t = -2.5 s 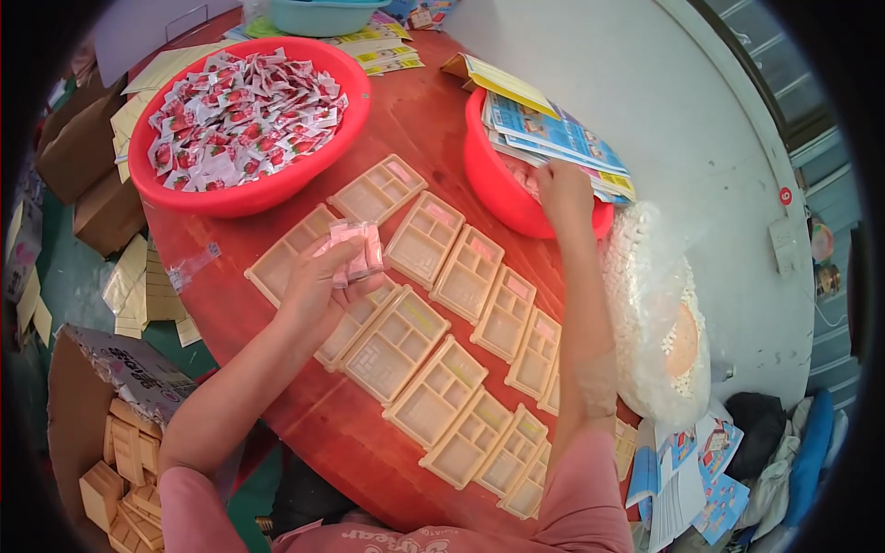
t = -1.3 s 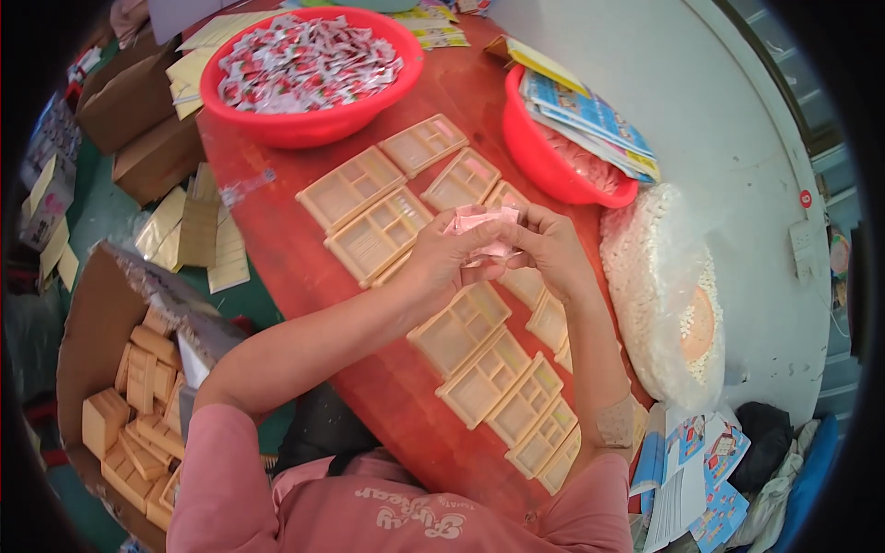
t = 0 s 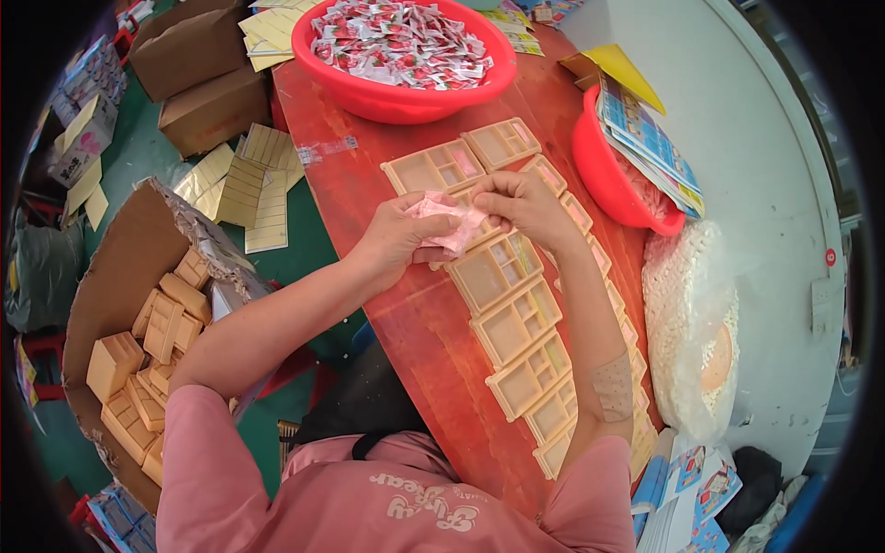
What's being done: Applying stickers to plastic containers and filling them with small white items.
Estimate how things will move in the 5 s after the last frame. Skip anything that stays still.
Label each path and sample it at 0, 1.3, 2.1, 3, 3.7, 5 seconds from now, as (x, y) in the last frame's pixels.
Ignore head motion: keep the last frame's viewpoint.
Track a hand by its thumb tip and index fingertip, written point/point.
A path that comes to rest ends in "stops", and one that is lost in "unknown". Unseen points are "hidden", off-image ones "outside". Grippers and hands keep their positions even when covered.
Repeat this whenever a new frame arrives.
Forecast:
bunch of pink packets: (448, 221) (469, 252) (499, 270) (492, 268) (504, 299) (556, 369)
small pink packet: hidden hidden hidden (526, 259) (542, 301) (545, 303)
left hand: (453, 217)/(451, 204) (489, 246)/(482, 236) (509, 258)/(508, 253) (502, 256)/(500, 254) (521, 276)/(518, 278) (569, 367)/(570, 356)
right hand: (476, 197)/(473, 204) (500, 243)/(495, 243) (529, 260)/(524, 257) (536, 256)/(536, 247) (553, 296)/(553, 294) (573, 387)/(573, 386)

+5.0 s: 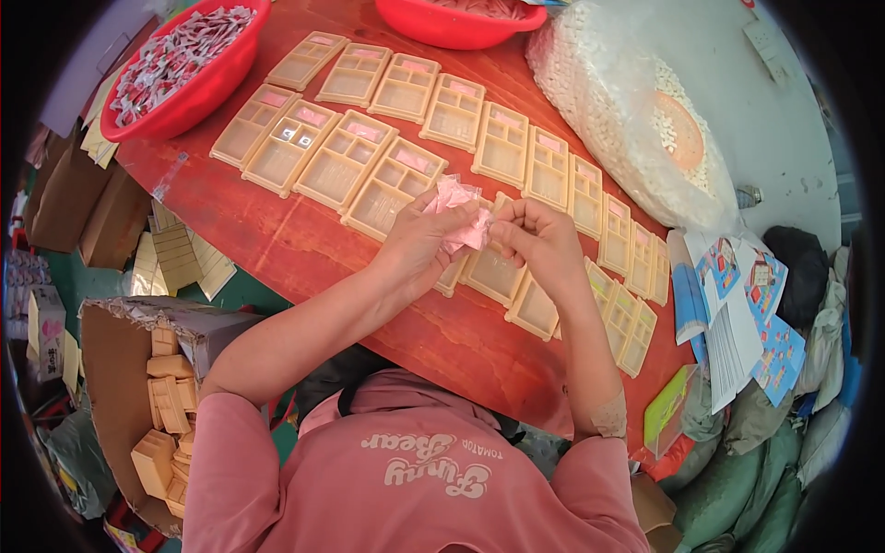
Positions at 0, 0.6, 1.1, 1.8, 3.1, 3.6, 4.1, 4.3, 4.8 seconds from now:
bunch of pink packets: (460, 214) (471, 219) (508, 231) (525, 248) (580, 284) (594, 298) (600, 314) (597, 304) (565, 117)
small pink packet: hidden hidden hidden hidden hidden (602, 317) (644, 321) (632, 314) (641, 313)
left hand: (470, 204)/(471, 193) (474, 204)/(482, 194) (527, 226)/(517, 214) (535, 254)/(528, 232) (596, 284)/(590, 277) (604, 305)/(598, 292) (612, 313)/(608, 307) (604, 308)/(602, 303) (585, 90)/(579, 111)
right hand: (494, 223)/(497, 222) (535, 219)/(534, 215) (545, 240)/(542, 237) (570, 256)/(567, 253) (642, 301)/(638, 299) (631, 309)/(628, 304) (657, 319)/(654, 316) (649, 316)/(650, 311) (650, 318)/(651, 313)

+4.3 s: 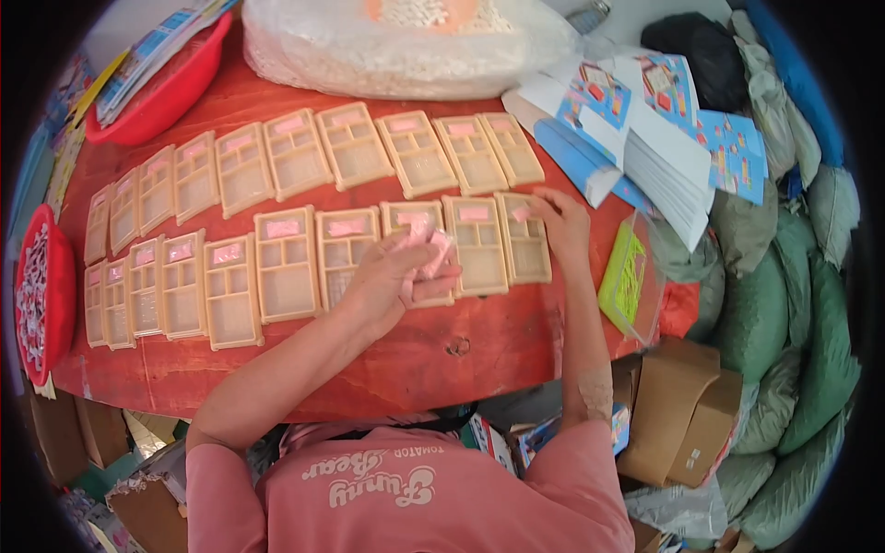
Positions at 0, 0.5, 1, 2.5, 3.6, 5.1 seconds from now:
bunch of pink packets: (429, 246) (242, 111) hidden hidden hidden hidden
bunch of strawberry sachets: hidden hidden hidden (37, 283) (103, 320) (98, 343)
strawberry sachet: hidden hidden hidden hidden (113, 183) (98, 199)
left hand: (435, 247)/(440, 239) (232, 75)/(257, 89) (72, 127)/(68, 123) (27, 294)/(29, 283) (97, 326)/(103, 312) (87, 344)/(95, 328)
right hand: (541, 204)/(542, 196) (538, 207)/(538, 200) (460, 215)/(457, 205) (149, 220)/(151, 218) (118, 167)/(119, 167) (108, 249)/(111, 249)

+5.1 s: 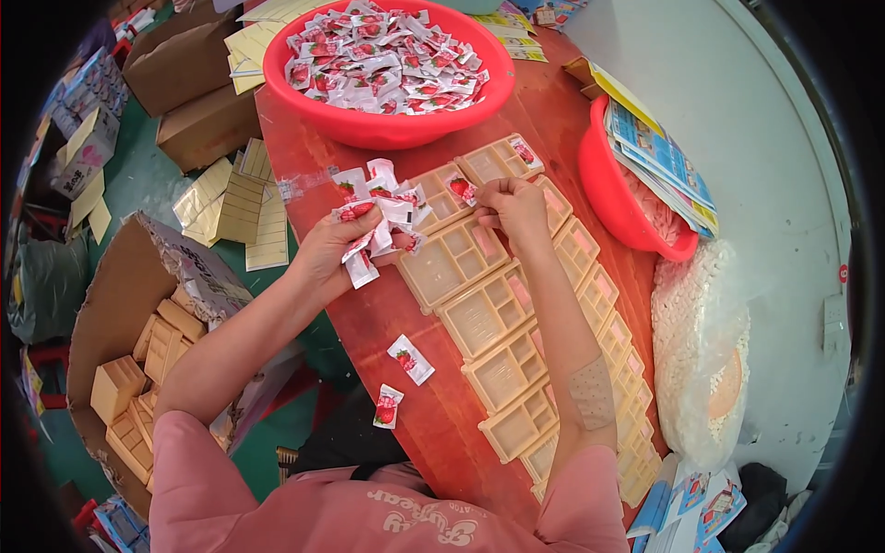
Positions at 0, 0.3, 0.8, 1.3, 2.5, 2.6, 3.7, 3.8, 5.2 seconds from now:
bunch of strawberry sachets: (379, 218) (373, 210) (364, 227) (353, 227) (382, 246) (390, 246) (463, 326) (462, 326) (501, 374)
strawberry sachet: (411, 359) (411, 359) (410, 361) (478, 226) stops
strawberry sachet: (387, 406) (387, 406) (387, 406) (387, 406) (469, 344) (519, 306) (522, 282) stops
left hand: (374, 203)/(391, 203) (364, 205)/(381, 204) (358, 221)/(375, 218) (347, 215)/(365, 214) (377, 235)/(395, 233) (386, 235)/(404, 234) (467, 309)/(481, 309) (466, 309)/(479, 309) (507, 370)/(514, 368)
right hand: (480, 191)/(479, 193) (459, 258)/(462, 262) (420, 363)/(433, 353) (498, 241)/(492, 227) (477, 359)/(478, 346) (521, 309)/(523, 302) (566, 344)/(568, 339) (562, 347)/(563, 343) (574, 389)/(573, 389)

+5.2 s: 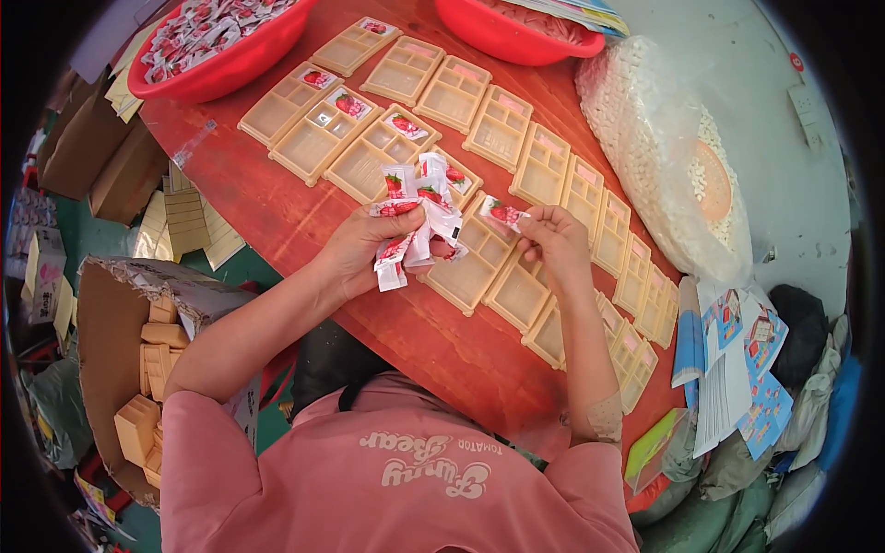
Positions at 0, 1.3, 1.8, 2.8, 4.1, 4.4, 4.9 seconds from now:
bunch of strawberry sachets: (418, 218) (466, 287) (505, 307) (525, 331) (565, 345) (579, 344) (586, 325)
left hand: (417, 208)/(434, 210) (479, 272)/(483, 271) (522, 301)/(522, 300) (545, 322)/(538, 325) (581, 334)/(574, 339) (594, 337)/(589, 340) (598, 320)/(591, 327)
right hand: (523, 217)/(524, 218) (564, 260)/(560, 252) (562, 273)/(559, 257) (598, 301)/(592, 286) (628, 318)/(622, 317) (616, 320)/(612, 322) (604, 328)/(610, 332)

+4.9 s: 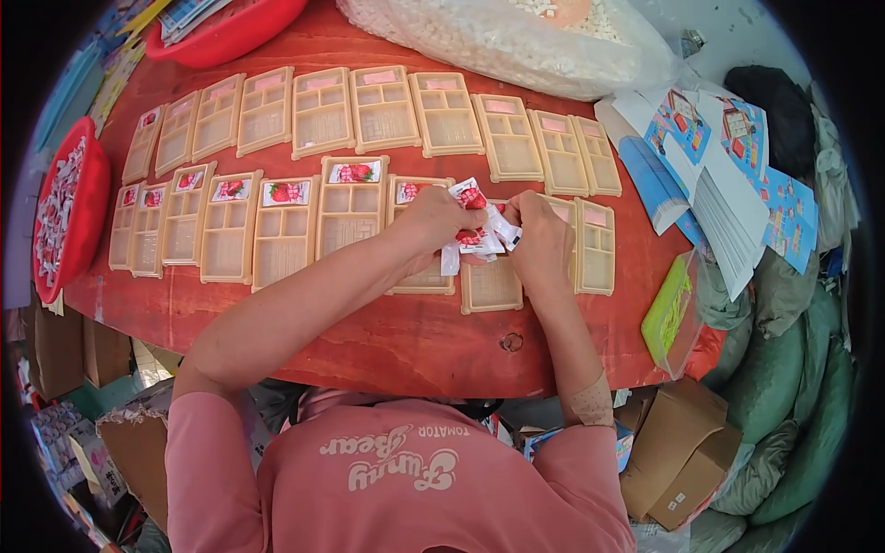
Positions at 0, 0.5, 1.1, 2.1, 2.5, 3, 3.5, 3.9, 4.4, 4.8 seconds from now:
bunch of strawberry sachets: (476, 225) (471, 239) (471, 235) (498, 229) (523, 222) (523, 212) (514, 163) (508, 158) (477, 156) (473, 157)
strawberry sachet: hidden (505, 237) (549, 208) stops
strawberry sachet: hidden hidden hidden hidden hidden (611, 155) (594, 127) (593, 122) (593, 122) hidden
strawberry sachet: hidden hidden hidden hidden hidden hidden hidden (538, 149) (547, 133) (552, 123)
left hand: (485, 213)/(486, 224) (480, 216)/(486, 222) (485, 205)/(492, 216) (511, 199)/(518, 210) (534, 195)/(537, 201) (533, 182)/(539, 192) (521, 133)/(530, 146) (514, 125)/(526, 139) (484, 126)/(497, 140) (479, 127)/(492, 143)
right hand: (509, 215)/(519, 215) (520, 229)/(514, 225) (577, 230)/(569, 213) (614, 212)/(612, 205) (571, 225)/(565, 222) (619, 164)/(616, 158) (606, 143)/(600, 131) (548, 154)/(544, 152) (552, 126)/(557, 124) (567, 131)/(558, 122)

